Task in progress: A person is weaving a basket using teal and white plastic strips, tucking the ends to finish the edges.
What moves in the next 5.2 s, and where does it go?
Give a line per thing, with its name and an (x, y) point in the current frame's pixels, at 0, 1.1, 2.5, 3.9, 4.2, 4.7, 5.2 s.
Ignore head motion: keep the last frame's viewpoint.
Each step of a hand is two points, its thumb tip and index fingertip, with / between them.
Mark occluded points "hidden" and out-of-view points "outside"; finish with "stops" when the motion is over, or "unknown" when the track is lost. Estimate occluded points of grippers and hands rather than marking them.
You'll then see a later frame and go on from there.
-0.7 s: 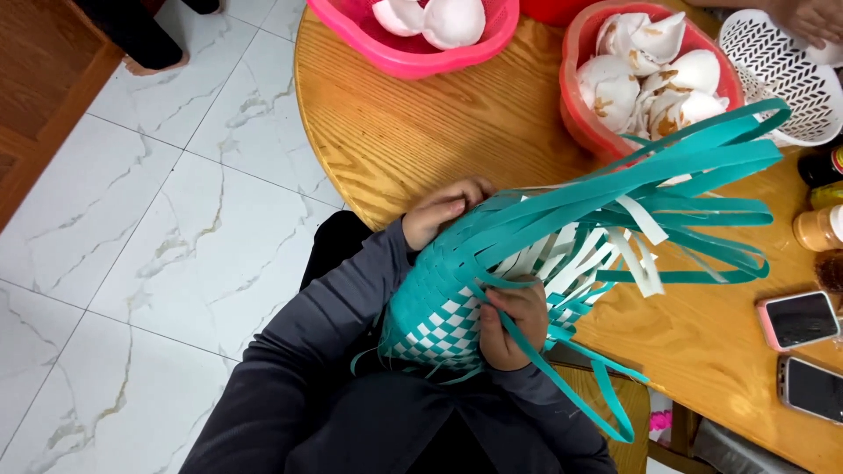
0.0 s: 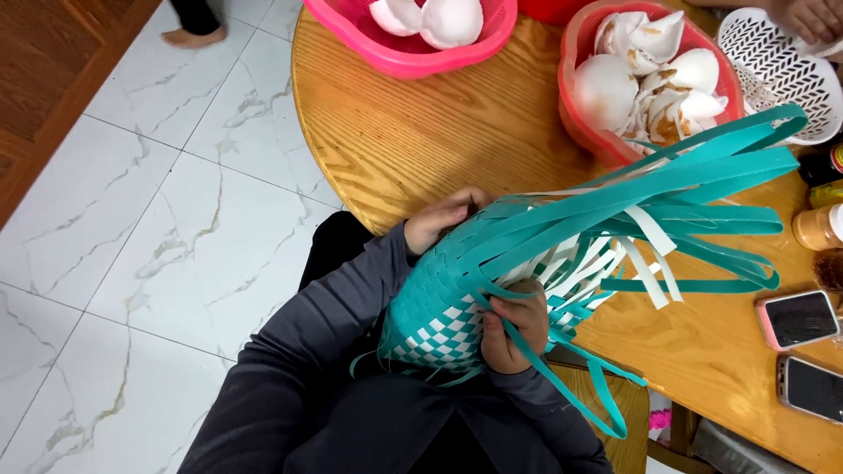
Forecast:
teal and white woven basket: (481, 287) (480, 287) (508, 294) (504, 293) (511, 294) (510, 289) (505, 286)
teal plastic strip: (560, 384) (557, 382) (590, 377) (597, 301) (599, 313) (624, 345) (490, 375)
left hand: (468, 204)/(492, 209) (478, 209)/(495, 206) (505, 294)/(483, 206) (520, 290)/(521, 261) (503, 273)/(500, 263) (612, 362)/(608, 330) (456, 359)/(477, 373)
right hand: (491, 311)/(491, 298) (493, 312)/(491, 301) (524, 293)/(521, 286) (573, 285)/(540, 280) (689, 358)/(654, 347) (638, 359)/(646, 354) (478, 277)/(476, 264)

